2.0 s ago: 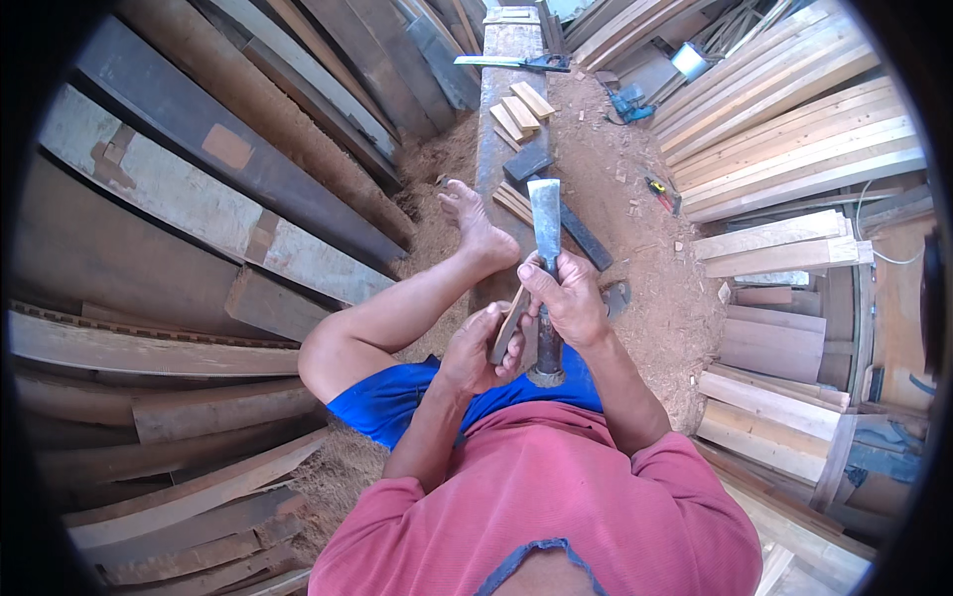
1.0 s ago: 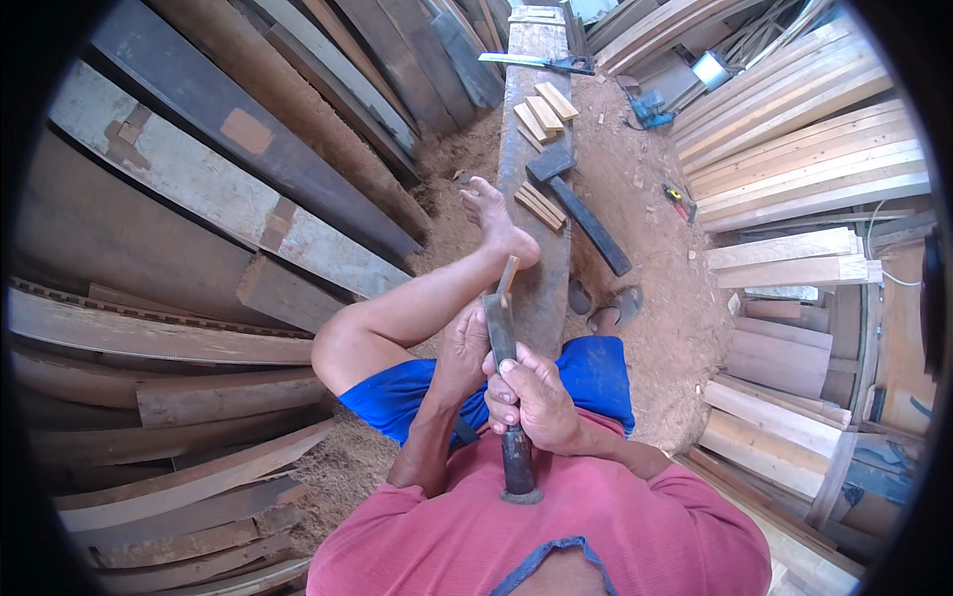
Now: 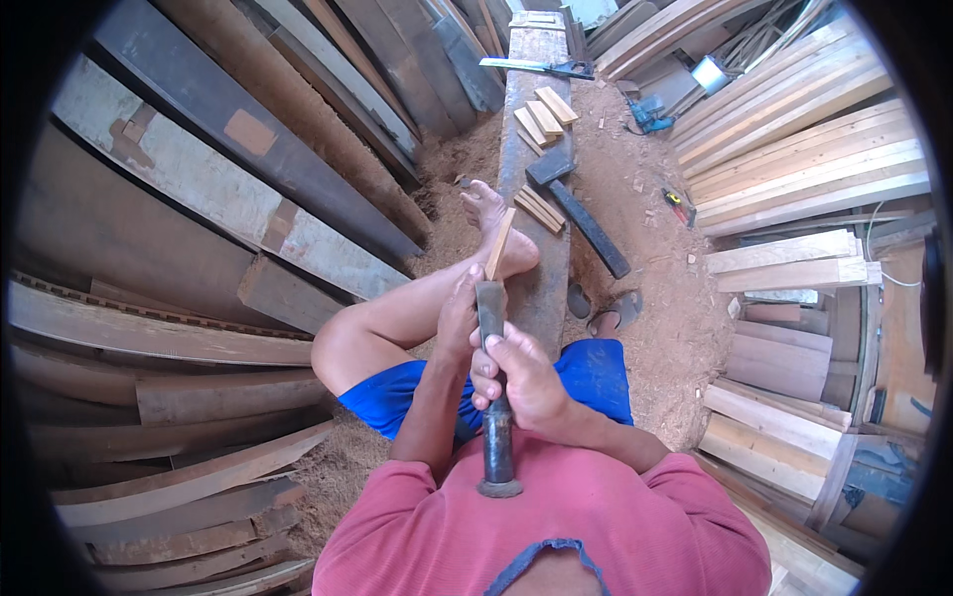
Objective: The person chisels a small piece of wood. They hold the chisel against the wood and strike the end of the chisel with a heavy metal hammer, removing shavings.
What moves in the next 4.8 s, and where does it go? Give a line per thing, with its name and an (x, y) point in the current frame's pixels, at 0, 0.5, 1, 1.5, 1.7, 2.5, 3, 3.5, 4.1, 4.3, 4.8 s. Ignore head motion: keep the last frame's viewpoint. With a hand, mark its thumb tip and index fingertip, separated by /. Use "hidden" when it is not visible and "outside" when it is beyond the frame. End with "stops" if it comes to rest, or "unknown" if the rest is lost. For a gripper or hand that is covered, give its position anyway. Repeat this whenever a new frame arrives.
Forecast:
wide steel chisel with dark handle: (494, 387) (560, 367) (570, 382) (490, 391) (549, 384) (531, 332) (513, 385) (531, 350) (550, 312) (551, 323) (533, 388)
thin wooden stick: (496, 256) (477, 327) (505, 384) (487, 261) (507, 365) (490, 300) (483, 295) (501, 323) (514, 317) (515, 307) (509, 338)
left hand: (473, 269)/(496, 291) (461, 339)/(480, 364) (478, 366)/(482, 387) (460, 270)/(482, 305) (479, 336)/(498, 372) (475, 290)/(505, 314) (465, 300)/(487, 327) (481, 336)/(492, 363) (494, 312)/(520, 342) (495, 307)/(518, 332) (491, 332)/(496, 355)
right hand: (496, 333)/(482, 336) (566, 323)/(552, 328) (569, 342)/(554, 349) (478, 346)/(469, 357) (544, 346)/(530, 355) (534, 282)/(522, 280) (504, 340)/(493, 351) unknown

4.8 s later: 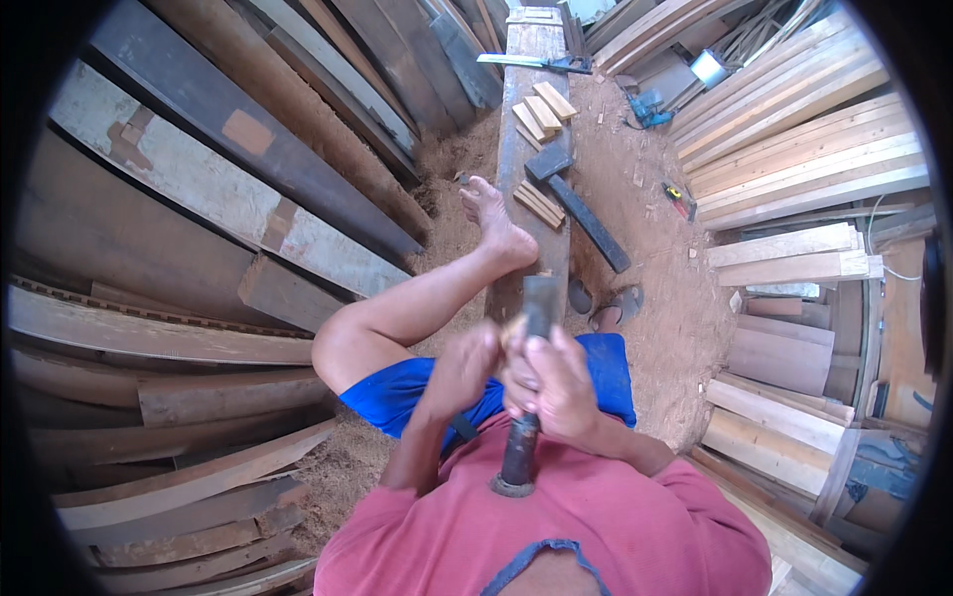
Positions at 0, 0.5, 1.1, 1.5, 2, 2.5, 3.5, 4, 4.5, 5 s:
wide steel chisel with dark handle: (530, 384) (506, 396) (573, 355) (504, 397) (558, 313) (525, 360) (521, 354) (499, 397) (569, 328) (550, 316)
thin wooden stick: (506, 334) (492, 287) (469, 326) (501, 282) (514, 318) (495, 279) (485, 262) (488, 276) (482, 327) (499, 297)
left hand: (488, 328)/(493, 351) (471, 315)/(480, 322) (453, 330)/(476, 350) (478, 302)/(492, 319) (493, 322)/(506, 342) (476, 286)/(500, 303) (464, 265)/(490, 284) (460, 296)/(483, 312) (464, 335)/(485, 363) (485, 298)/(508, 317)
right hand: (529, 340)/(514, 348) (499, 352)/(486, 363) (590, 301)/(574, 305) (501, 350)/(488, 363) (540, 280)/(542, 279) (531, 302)/(513, 296) (526, 297)/(505, 293) (492, 349)/(477, 362) (564, 286)/(550, 277) (550, 264)/(535, 255)

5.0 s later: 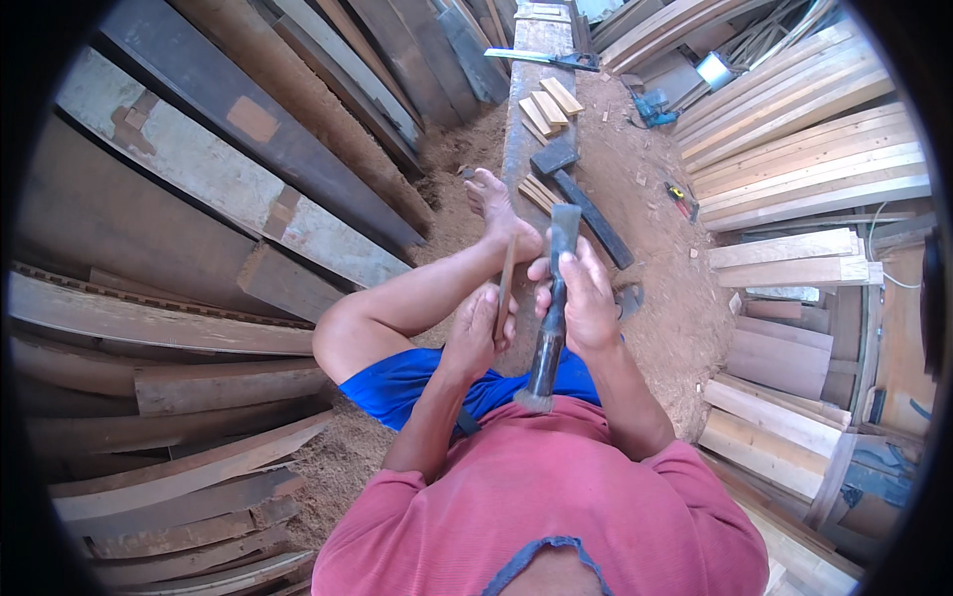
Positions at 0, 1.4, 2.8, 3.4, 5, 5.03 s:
wide steel chisel with dark handle: (555, 308) (561, 306) (554, 323) (512, 383) (573, 332) (561, 322)
thin wooden stick: (505, 289) (521, 319) (510, 334) (499, 283) (485, 319) (501, 309)
left hand: (491, 289)/(513, 309) (499, 313)/(523, 337) (497, 318)/(524, 339) (482, 298)/(501, 305) (476, 332)/(486, 342) (488, 327)/(493, 333)
right hand: (557, 256)/(542, 248) (548, 268)/(538, 268) (536, 284)/(528, 286) (509, 328)/(492, 335) (563, 293)/(563, 295) (547, 292)/(549, 290)

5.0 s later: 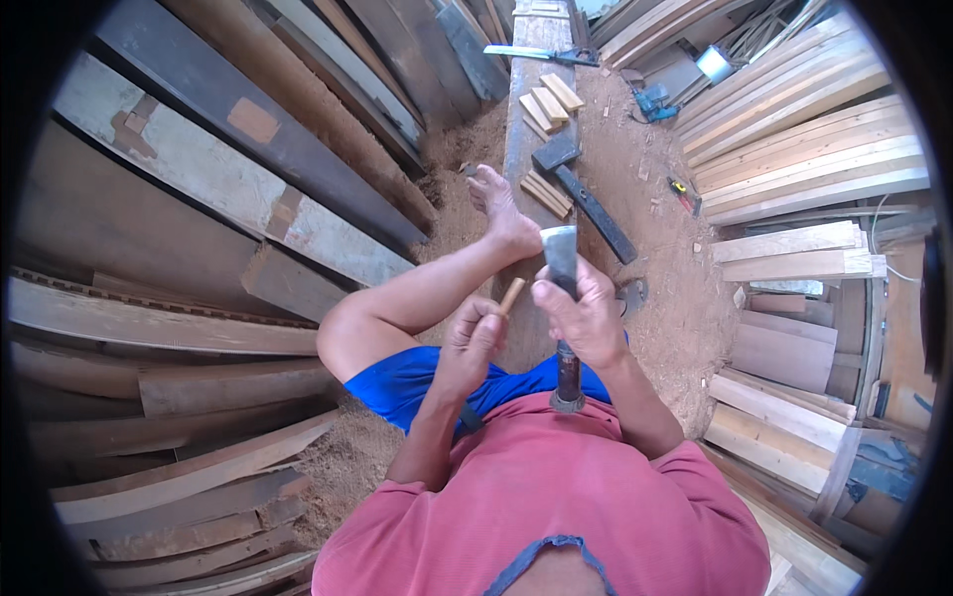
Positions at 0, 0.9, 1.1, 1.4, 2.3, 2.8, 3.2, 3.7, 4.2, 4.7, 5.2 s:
wide steel chisel with dark handle: (564, 317) (511, 381) (515, 386) (591, 371) (567, 311) (551, 334) (515, 388) (562, 368) (510, 384) (587, 334) (570, 293)
thin wooden stick: (505, 305) (500, 272) (504, 279) (497, 354) (521, 307) (507, 277) (513, 261) (493, 317) (507, 253) (495, 334) (528, 300)
left hand: (492, 324)/(497, 330) (487, 287)/(505, 307) (489, 303)/(505, 315) (489, 362)/(497, 378) (499, 316)/(521, 343) (493, 291)/(513, 307) (488, 287)/(504, 289) (481, 328)/(502, 345) (478, 267)/(506, 284) (480, 340)/(497, 364) (507, 305)/(528, 328)
right hand: (550, 287)/(552, 286) (517, 311)/(500, 317) (517, 325)/(500, 335) (607, 314)/(589, 318) (550, 278)/(538, 269) (560, 280)/(541, 267) (512, 329)/(495, 338) (575, 326)/(552, 319) (505, 337)/(490, 347) (592, 303)/(577, 306) (552, 265)/(552, 262)

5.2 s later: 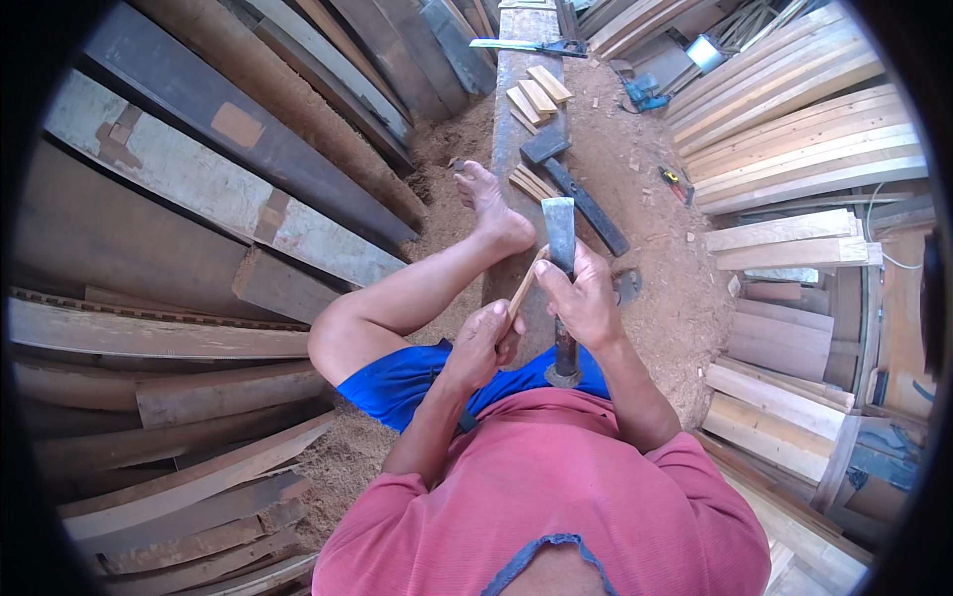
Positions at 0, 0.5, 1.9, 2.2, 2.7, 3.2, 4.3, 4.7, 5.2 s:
wide steel chisel with dark handle: (563, 289) (500, 377) (503, 386) (582, 368) (501, 380) (544, 375) (560, 327) (552, 311) (510, 386)
thin wooden stick: (520, 297) (497, 239) (485, 255) (508, 345) (500, 236) (516, 324) (498, 319) (511, 294) (504, 260)
left hand: (499, 303)/(520, 325) (473, 249)/(498, 274) (459, 281)/(482, 294) (488, 350)/(499, 371) (464, 246)/(497, 269) (496, 321)/(505, 341) (473, 325)/(494, 354) (489, 300)/(515, 323) (476, 288)/(495, 292)
right hand: (544, 260)/(544, 257) (494, 324)/(475, 332) (494, 345)/(480, 360) (579, 335)/(559, 344) (492, 327)/(481, 339) (545, 336)/(530, 348) (546, 296)/(534, 294) (549, 268)/(534, 264) (502, 337)/(487, 348)

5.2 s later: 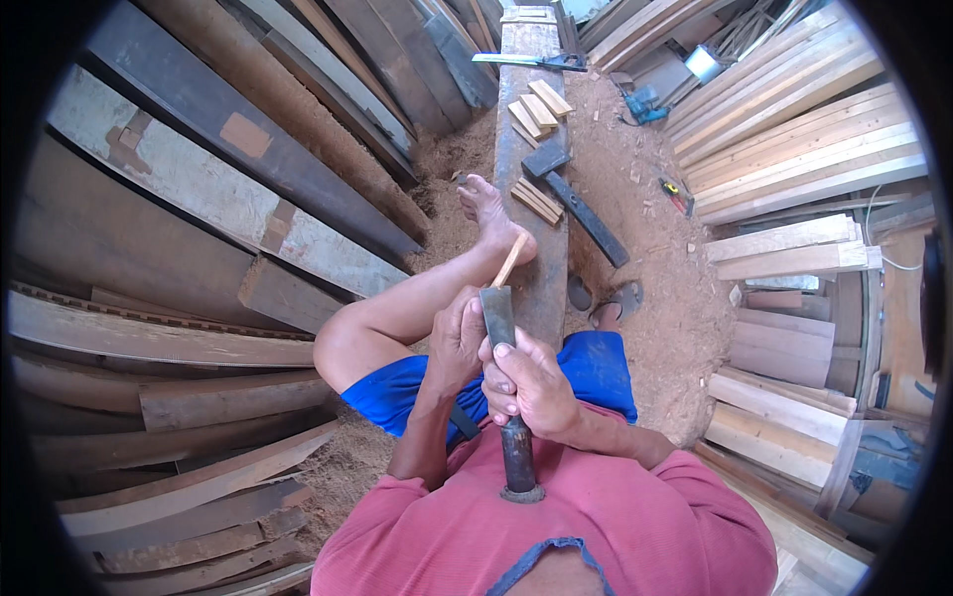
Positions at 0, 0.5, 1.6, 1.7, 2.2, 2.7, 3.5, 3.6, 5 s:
wide steel chisel with dark handle: (509, 393) (553, 381) (572, 332) (564, 325) (547, 348) (547, 384) (595, 372) (585, 353) (591, 374)
thin wooden stick: (503, 271) (524, 333) (501, 331) (510, 326) (498, 310) (506, 340) (500, 372) (500, 350) (502, 356)
left hand: (476, 298)/(494, 302) (495, 346)/(498, 353) (475, 333)/(496, 365) (482, 326)/(504, 359) (496, 297)/(509, 313) (499, 342)/(503, 357) (502, 378)/(499, 388) (504, 358)/(501, 368) (493, 359)/(495, 369)
right hand: (502, 346)/(487, 356) (569, 341)/(553, 352) (568, 292)/(555, 291) (547, 291)/(538, 288) (561, 288)/(542, 281) (561, 329)/(543, 336) (605, 326)/(594, 322) (576, 312)/(574, 305) (610, 324)/(589, 320)

